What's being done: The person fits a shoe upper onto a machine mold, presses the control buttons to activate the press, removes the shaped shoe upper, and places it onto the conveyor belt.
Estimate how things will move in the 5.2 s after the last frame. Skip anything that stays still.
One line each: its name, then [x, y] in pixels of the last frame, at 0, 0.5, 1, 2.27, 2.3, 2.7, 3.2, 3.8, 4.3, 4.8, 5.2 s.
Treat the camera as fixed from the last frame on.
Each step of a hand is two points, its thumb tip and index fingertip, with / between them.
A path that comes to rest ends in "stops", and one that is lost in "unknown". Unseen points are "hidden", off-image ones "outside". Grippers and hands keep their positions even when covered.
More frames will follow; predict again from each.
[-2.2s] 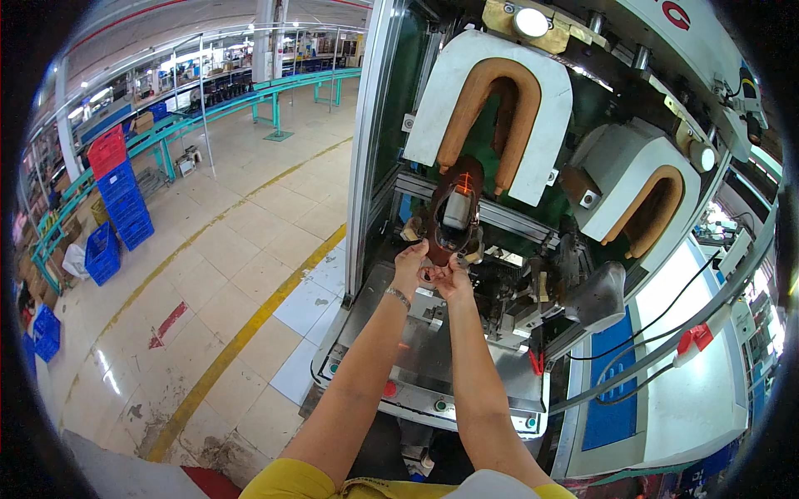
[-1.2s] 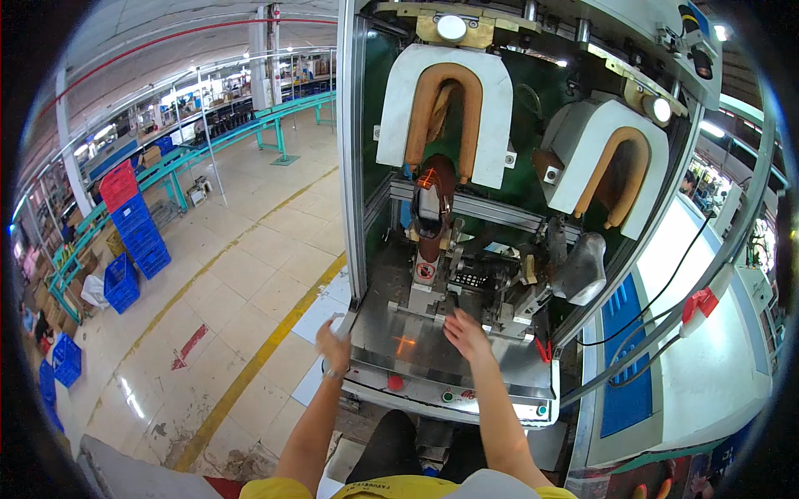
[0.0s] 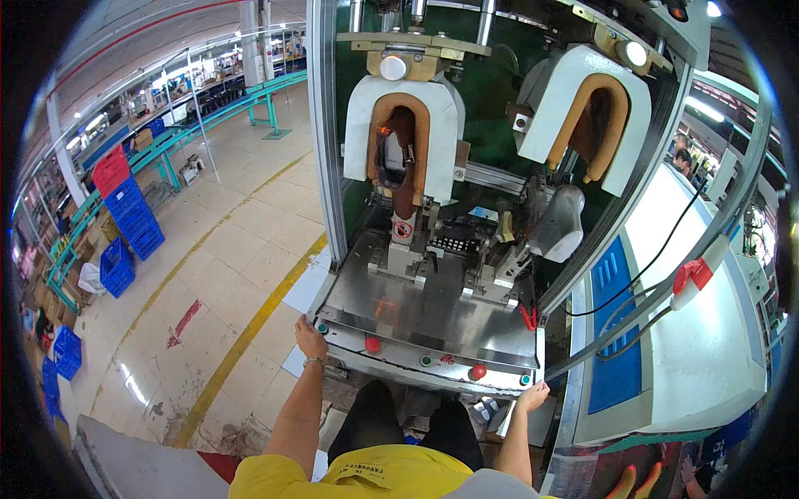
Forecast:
left hand: [309, 323]/[304, 316] [309, 324]/[303, 316] [299, 323]/[288, 323] [301, 322]/[294, 327] [301, 322]/[294, 325] [301, 323]/[295, 326] [302, 322]/[295, 326] [300, 323]/[292, 325] [301, 322]/[292, 326] [303, 324]/[293, 328] [309, 319]/[297, 321]

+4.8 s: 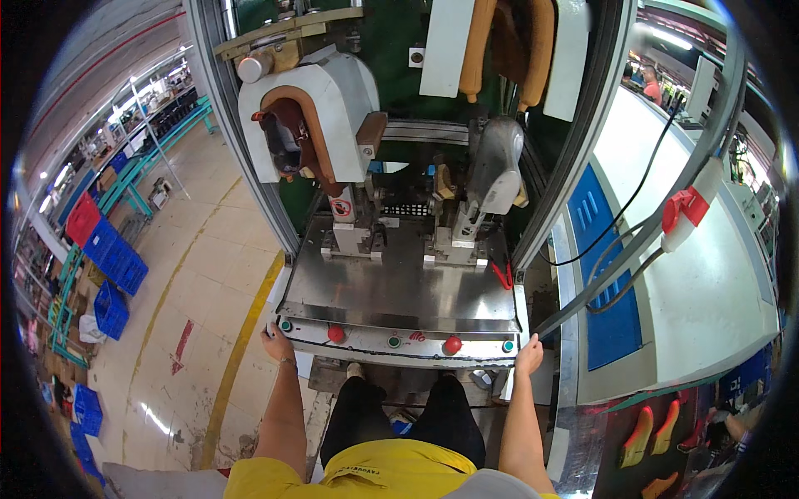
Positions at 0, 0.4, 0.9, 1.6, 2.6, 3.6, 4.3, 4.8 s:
brown leather boot upper: [295, 137] [295, 137] [295, 137] [295, 137] [295, 137] [295, 137] [267, 136] [353, 311]
left hand: [272, 322]/[266, 328] [279, 315]/[270, 319] [269, 311]/[260, 319] [269, 315]/[261, 322] [271, 315]/[265, 325] [262, 127]/[253, 117] [187, 128]/[181, 121] [236, 263]/[241, 252]
right hand: [537, 334]/[532, 344] [538, 343]/[536, 341] [532, 335]/[526, 343] [531, 335]/[526, 341] [534, 336]/[528, 344] [537, 332]/[533, 341] [534, 334]/[529, 344] [466, 370]/[459, 339]

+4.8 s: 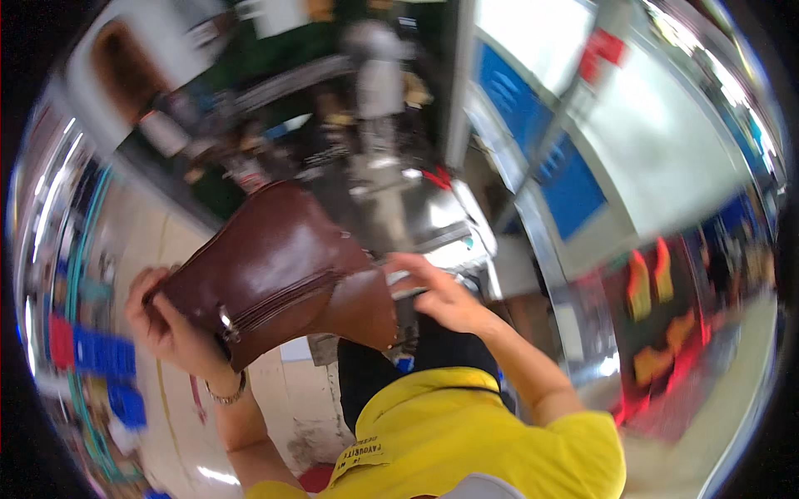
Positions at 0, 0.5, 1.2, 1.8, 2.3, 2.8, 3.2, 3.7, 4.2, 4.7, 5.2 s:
brown leather boot upper: [281, 274] [585, 321] [656, 324] stops
left hand: [155, 284]/[155, 272] [379, 290]/[381, 273] [366, 288]/[366, 275] [432, 263]/[434, 250] [578, 314]/[576, 310] [564, 331]/[554, 338] [563, 336]/[558, 342] stops
right hand: [424, 286]/[406, 258] [603, 325]/[607, 323] [526, 259]/[526, 256] [472, 221]/[476, 225] stops

